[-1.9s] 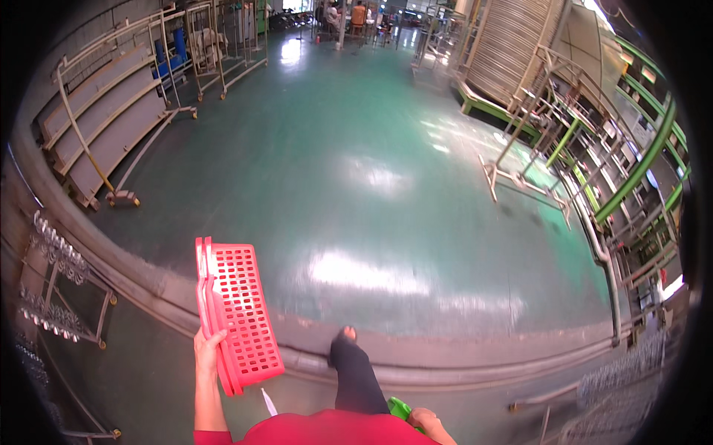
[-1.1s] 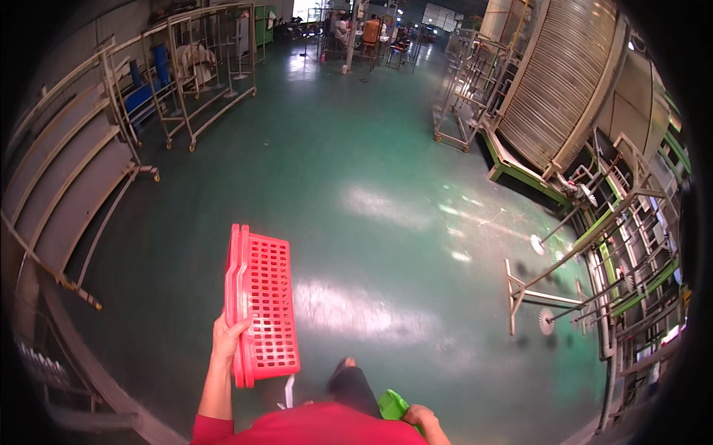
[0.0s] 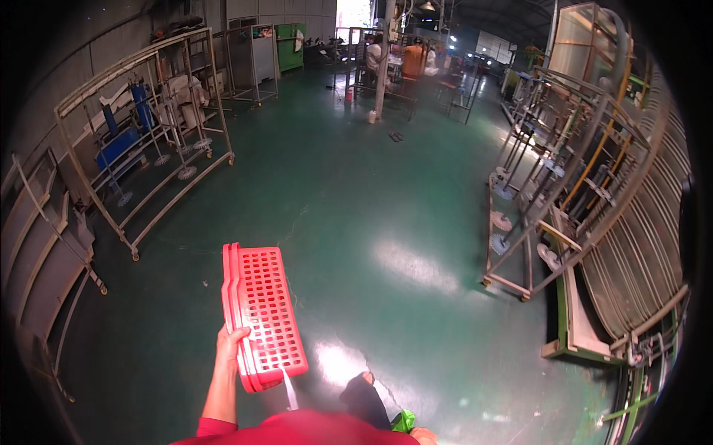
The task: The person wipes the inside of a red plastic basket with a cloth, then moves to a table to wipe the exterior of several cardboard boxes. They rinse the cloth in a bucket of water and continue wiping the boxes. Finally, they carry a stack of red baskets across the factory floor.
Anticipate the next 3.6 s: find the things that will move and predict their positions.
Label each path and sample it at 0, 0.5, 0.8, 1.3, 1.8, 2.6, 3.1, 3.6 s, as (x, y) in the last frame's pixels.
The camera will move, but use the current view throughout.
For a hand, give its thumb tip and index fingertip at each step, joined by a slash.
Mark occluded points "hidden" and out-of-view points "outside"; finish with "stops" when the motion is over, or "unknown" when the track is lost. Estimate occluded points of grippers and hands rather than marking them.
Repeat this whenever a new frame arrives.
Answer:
red plastic basket: (254, 317) (364, 156) (402, 122) (424, 97) (464, 94) (494, 91) (493, 86) (492, 86)
red plastic basket: (269, 316) (372, 159) (408, 125) (427, 100) (467, 95) (496, 92) (494, 87) (493, 86)
green cloth: (403, 422) (451, 267) (462, 205) (468, 156) (483, 140) (501, 119) (504, 111) (504, 105)
left hand: (247, 329)/(246, 314) (365, 160)/(359, 157) (401, 123)/(397, 122) (425, 98)/(421, 97) (463, 93)/(462, 94) (493, 91)/(493, 92) (492, 86)/(492, 87) (492, 86)/(491, 86)
right hand: (405, 435)/(414, 432) (459, 274)/(458, 278) (466, 204)/(468, 208) (471, 155)/(472, 160) (483, 139)/(485, 143) (502, 118)/(503, 120) (505, 110)/(506, 112) (505, 104)/(506, 106)

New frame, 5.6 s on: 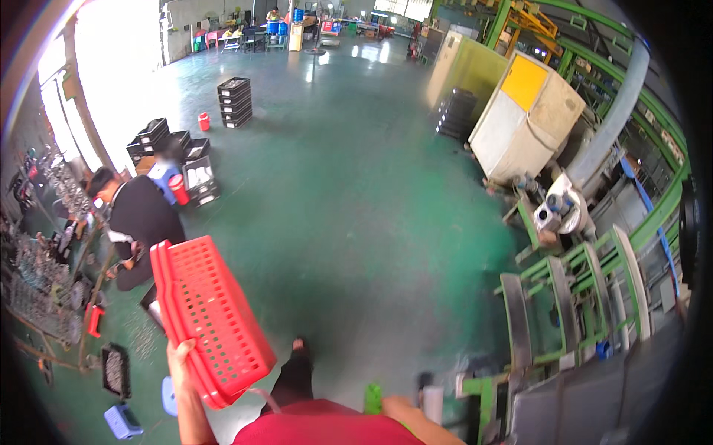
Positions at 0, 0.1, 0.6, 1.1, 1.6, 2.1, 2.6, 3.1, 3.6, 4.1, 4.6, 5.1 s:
red plastic basket: (198, 323) (216, 259) (311, 108) (320, 73) (341, 56) (346, 45) (351, 37) (353, 35) (353, 28) (351, 26) (342, 25) (331, 22)
red plastic basket: (216, 318) (232, 256) (318, 109) (324, 75) (344, 58) (349, 46) (353, 38) (355, 36) (354, 29) (353, 27) (344, 26) (333, 23)
green cloth: (373, 398) (370, 351) (387, 178) (376, 113) (385, 90) (382, 74) (384, 57) (376, 46) (371, 39) hidden hidden hidden
left hand: (191, 346)/(188, 324) (214, 273)/(211, 259) (309, 110)/(307, 108) (321, 73)/(317, 73) (339, 55)/(336, 56) (347, 44)/(344, 45) (350, 35)/(349, 36) (353, 35)/(352, 35) (353, 28)/(352, 29) (352, 26)/(351, 27) (343, 24)/(342, 25) (331, 22)/(331, 22)
right hand: (381, 415)/(386, 412) (377, 364)/(381, 363) (387, 180)/(391, 182) (379, 115)/(380, 118) (381, 90)/(383, 93) (383, 74)/(385, 77) (385, 57)/(385, 59) (377, 46)/(376, 48) (371, 38)/(371, 38) (351, 26)/(351, 27) (342, 25)/(342, 26) (331, 22)/(331, 22)

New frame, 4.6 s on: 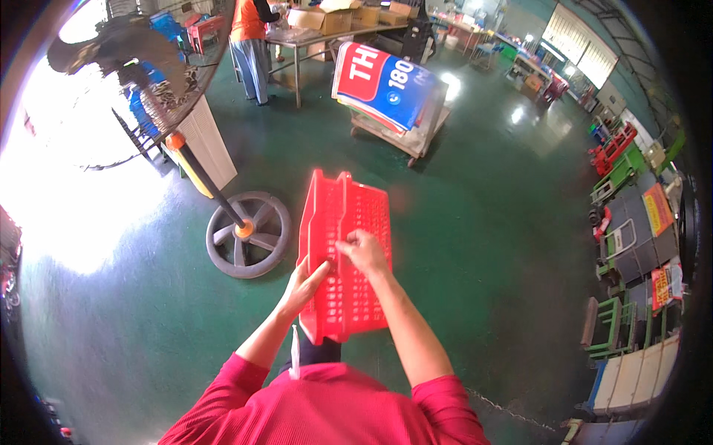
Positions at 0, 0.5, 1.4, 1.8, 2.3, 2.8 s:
red plastic basket: (323, 256) (326, 101) (269, 51) (289, 37) (329, 22) outside
red plastic basket: (356, 257) (345, 106) (298, 67) (310, 64) (348, 56) (392, 45)
left hand: (326, 263)/(328, 251) (323, 106)/(322, 104) (262, 50)/(263, 51) (281, 35)/(282, 37) (325, 21)/(328, 23) outside
right hand: (334, 241)/(343, 241) (326, 102)/(333, 101) (300, 63)/(302, 65) (310, 61)/(314, 64) (348, 52)/(350, 55) (395, 43)/(395, 44)

